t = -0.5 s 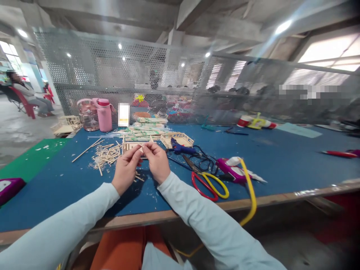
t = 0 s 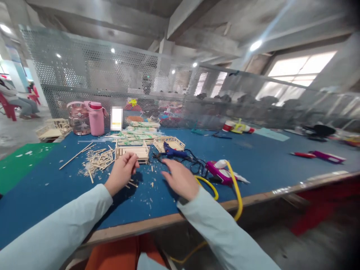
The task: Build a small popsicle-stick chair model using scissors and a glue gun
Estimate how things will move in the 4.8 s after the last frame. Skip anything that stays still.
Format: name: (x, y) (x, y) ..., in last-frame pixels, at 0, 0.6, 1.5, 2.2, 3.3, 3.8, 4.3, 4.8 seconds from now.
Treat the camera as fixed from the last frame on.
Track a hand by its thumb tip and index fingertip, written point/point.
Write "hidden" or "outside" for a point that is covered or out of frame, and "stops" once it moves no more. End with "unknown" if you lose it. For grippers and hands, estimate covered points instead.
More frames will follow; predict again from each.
scissors with red and yellow handles: (206, 184) (191, 177) (156, 173) (160, 164) (158, 166) (162, 168) (173, 180) (152, 169)
thin wooden stick: hidden hidden (142, 160) (146, 168) hidden hidden hidden hidden
left hand: (142, 154)/(139, 161) (152, 164)/(146, 171) (148, 161)/(143, 166) (149, 171)/(149, 175) (102, 138)/(98, 142) (116, 158)/(110, 152) unknown
right hand: (165, 170)/(163, 163) (192, 192)/(186, 167) (151, 177)/(145, 173) (147, 164)/(151, 160) (157, 168)/(153, 163) (161, 170)/(159, 167) (173, 183)/(171, 176) (152, 171)/(157, 169)

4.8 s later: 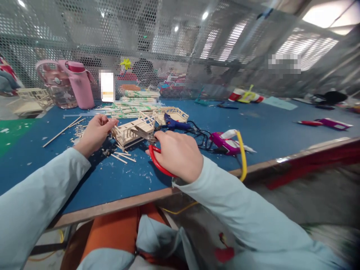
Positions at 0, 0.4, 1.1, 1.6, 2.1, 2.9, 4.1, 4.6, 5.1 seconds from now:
scissors with red and yellow handles: (152, 143) (150, 140) (179, 142) (163, 130) (170, 131) (165, 127) (169, 112) (190, 110) (183, 130)
wooden stick chair model: (132, 133) (130, 133) (119, 128) (124, 125) (131, 129) (130, 131) (143, 138) stops
left hand: (119, 119)/(107, 122) (117, 120)/(107, 122) (103, 115)/(90, 121) (117, 138)/(103, 131) (115, 140)/(104, 129) unknown
right hand: (152, 146)/(158, 143) (150, 145)/(157, 139) (164, 143)/(166, 138) (160, 136)/(156, 128) (161, 141)/(158, 127) (157, 135)/(158, 123) (158, 120)/(158, 114) (172, 119)/(172, 115) (171, 143)/(177, 138)

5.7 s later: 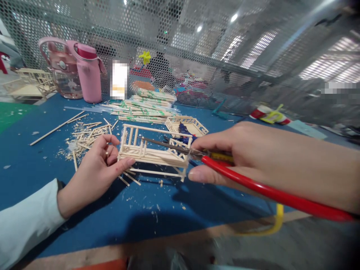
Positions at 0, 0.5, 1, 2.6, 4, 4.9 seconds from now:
scissors with red and yellow handles: (205, 157) (204, 158) hidden (187, 133) (210, 162) (210, 162)
wooden stick chair model: (155, 154) (154, 153) (154, 149) (138, 142) (138, 142) (128, 143)
thin wooden stick: hidden hidden hidden hidden (163, 146) (132, 134)
right hand: (186, 176)/(199, 173) (182, 175)/(219, 181) unknown

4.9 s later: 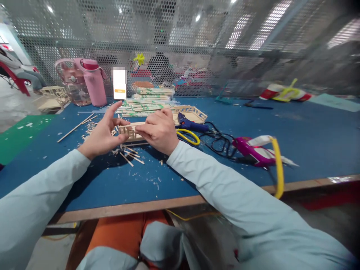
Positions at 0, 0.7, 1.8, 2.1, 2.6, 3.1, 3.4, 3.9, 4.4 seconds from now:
scissors with red and yellow handles: (186, 136) (186, 136) (186, 136) (186, 136) (186, 136) (186, 136) (186, 136) (192, 134) (166, 156)
wooden stick chair model: (131, 133) (135, 134) (133, 134) (134, 134) (137, 133) (138, 133) (142, 132) stops
left hand: (127, 136)/(122, 103) (131, 131)/(120, 102) (133, 132)/(125, 103) stops
right hand: (133, 129)/(136, 130) (146, 130)/(132, 115) (140, 127)/(127, 117) (139, 127)/(127, 117) (142, 127)/(130, 113) (148, 130)/(137, 121) (170, 128)/(168, 121) (195, 139)/(191, 124) (179, 166)/(170, 151)

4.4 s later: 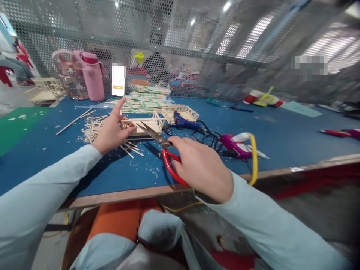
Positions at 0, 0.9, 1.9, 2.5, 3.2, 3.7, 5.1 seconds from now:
scissors with red and yellow handles: (166, 148) (163, 142) (163, 142) (162, 143) (161, 143) (163, 140) (154, 137)
left hand: (136, 127)/(126, 97) (137, 141)/(137, 123) (139, 137)/(138, 124) (139, 137)/(137, 124) (139, 137)/(137, 124) (142, 137)/(138, 125) (144, 129)/(142, 127)
right hand: (176, 157)/(168, 145) (173, 151)/(169, 141) (166, 147)/(169, 143) (165, 149)/(168, 146) (165, 146)/(168, 145) (167, 142)/(168, 139) (155, 138)/(159, 137)

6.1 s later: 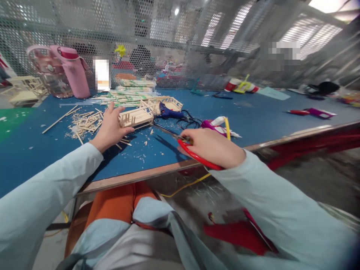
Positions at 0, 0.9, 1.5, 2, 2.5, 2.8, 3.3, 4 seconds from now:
wooden stick chair model: (137, 117) (136, 118) (133, 118) (127, 119) (133, 115) (132, 109) (131, 115) (133, 117)
left hand: (133, 128)/(126, 112) (129, 123)/(127, 122) (124, 128)/(116, 104) (125, 126)/(118, 107) (126, 123)/(117, 106) (125, 115)/(118, 109) (129, 124)/(117, 107) (123, 124)/(116, 104)
right hand: (178, 143)/(180, 140) (184, 140)/(178, 135) (148, 113)/(139, 108) (130, 119)/(130, 117) (172, 102)/(166, 98) (176, 116)/(172, 110) (138, 110)/(128, 111) (141, 121)/(138, 124)

